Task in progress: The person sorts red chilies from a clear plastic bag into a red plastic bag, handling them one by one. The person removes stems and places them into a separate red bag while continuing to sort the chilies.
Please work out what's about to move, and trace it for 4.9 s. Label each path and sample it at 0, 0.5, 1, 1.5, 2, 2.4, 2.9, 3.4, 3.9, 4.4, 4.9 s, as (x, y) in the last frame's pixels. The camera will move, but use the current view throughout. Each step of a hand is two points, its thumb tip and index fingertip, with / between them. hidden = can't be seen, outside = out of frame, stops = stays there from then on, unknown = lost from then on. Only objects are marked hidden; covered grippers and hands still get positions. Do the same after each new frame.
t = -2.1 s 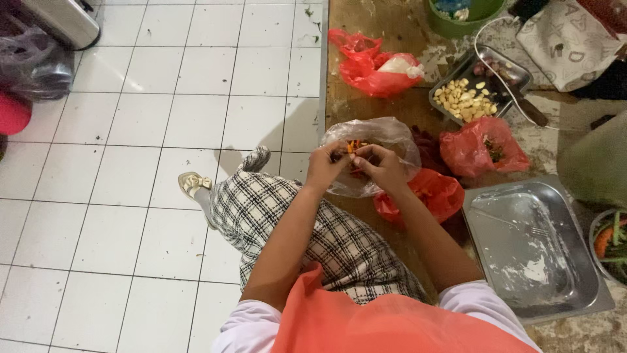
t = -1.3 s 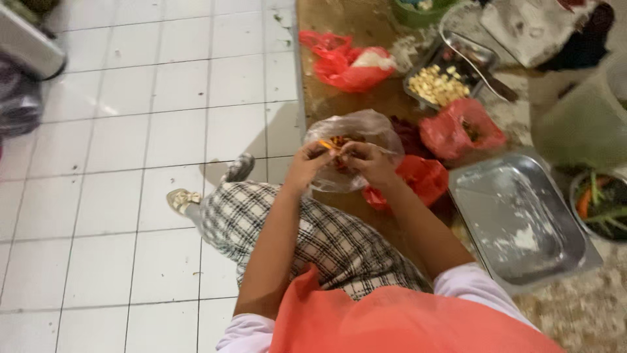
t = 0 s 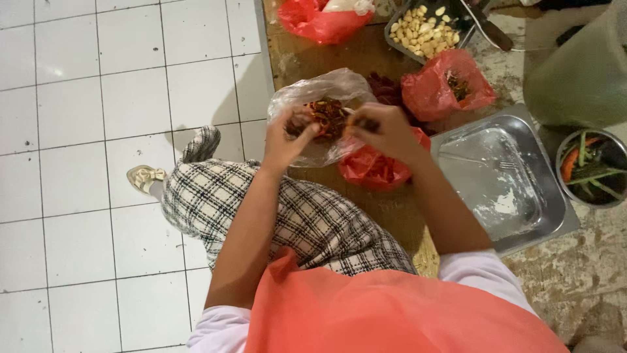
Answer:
small red chili: hidden hidden hidden (336, 119) (318, 129) (319, 129) (316, 122) (342, 130) (390, 147) hidden hidden
left hand: (317, 127)/(309, 114) (302, 116)/(295, 113) (303, 119)/(296, 117) (312, 128)/(311, 115) (315, 133)/(314, 120) (317, 132)/(313, 122) (315, 130)/(314, 119) (315, 128)/(313, 116) (300, 121)/(299, 111) (285, 128)/(283, 120) (286, 136)/(277, 109)
right hand: (348, 131)/(350, 124) (360, 140)/(359, 131) (353, 119)/(354, 120) (339, 122)/(342, 116) (324, 131)/(323, 125) (322, 128)/(326, 123) (320, 119)/(324, 116) (346, 127)/(348, 126) (398, 146)/(401, 140) (472, 87)/(482, 69) (344, 124)/(340, 117)

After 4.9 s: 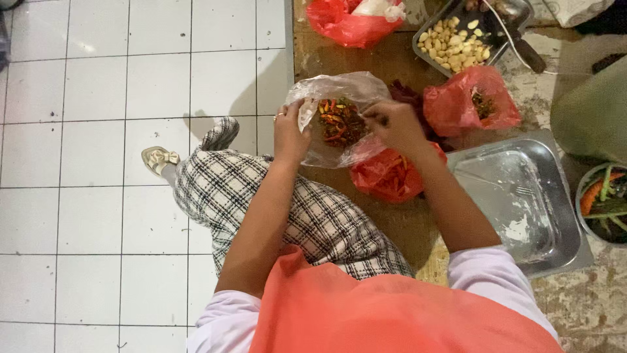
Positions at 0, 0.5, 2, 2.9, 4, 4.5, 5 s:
clear plastic bag of chilies: (339, 119) (349, 120) (358, 117) (351, 115) stops
yellowish chili: hidden hidden (352, 114) (398, 125) hidden hidden hidden
left hand: (307, 127)/(302, 100) (313, 125)/(304, 101) (345, 129)/(342, 112) (327, 111)/(321, 104) (302, 129)/(307, 102) (303, 126)/(308, 101) (329, 126)/(325, 117)
right hand: (367, 122)/(365, 114) (323, 105)/(330, 102) (360, 108)/(360, 108) (405, 121)/(406, 115) (325, 103)/(329, 98) (323, 103)/(324, 99) (337, 125)/(344, 120)

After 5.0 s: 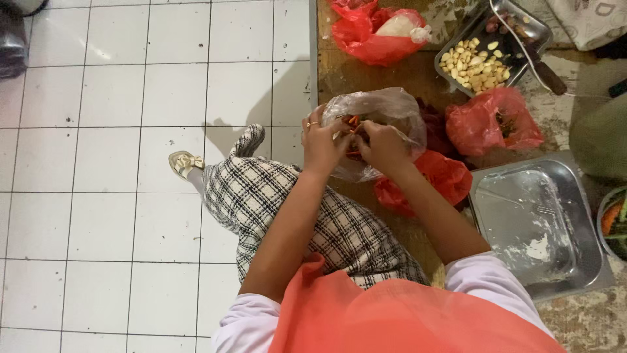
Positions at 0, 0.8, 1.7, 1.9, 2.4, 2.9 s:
small red chili: (354, 130) (353, 127) (410, 142) hidden hidden hidden
left hand: (349, 137)/(346, 129) (350, 132)/(346, 127) (356, 131)/(351, 127) (353, 133)/(348, 129) (353, 136)/(348, 130) (361, 144)/(365, 136)
right hand: (356, 137)/(364, 132) (355, 137)/(358, 120) (412, 154)/(413, 142) (383, 134)/(381, 127) (391, 128)/(391, 121) (384, 130)/(387, 123)

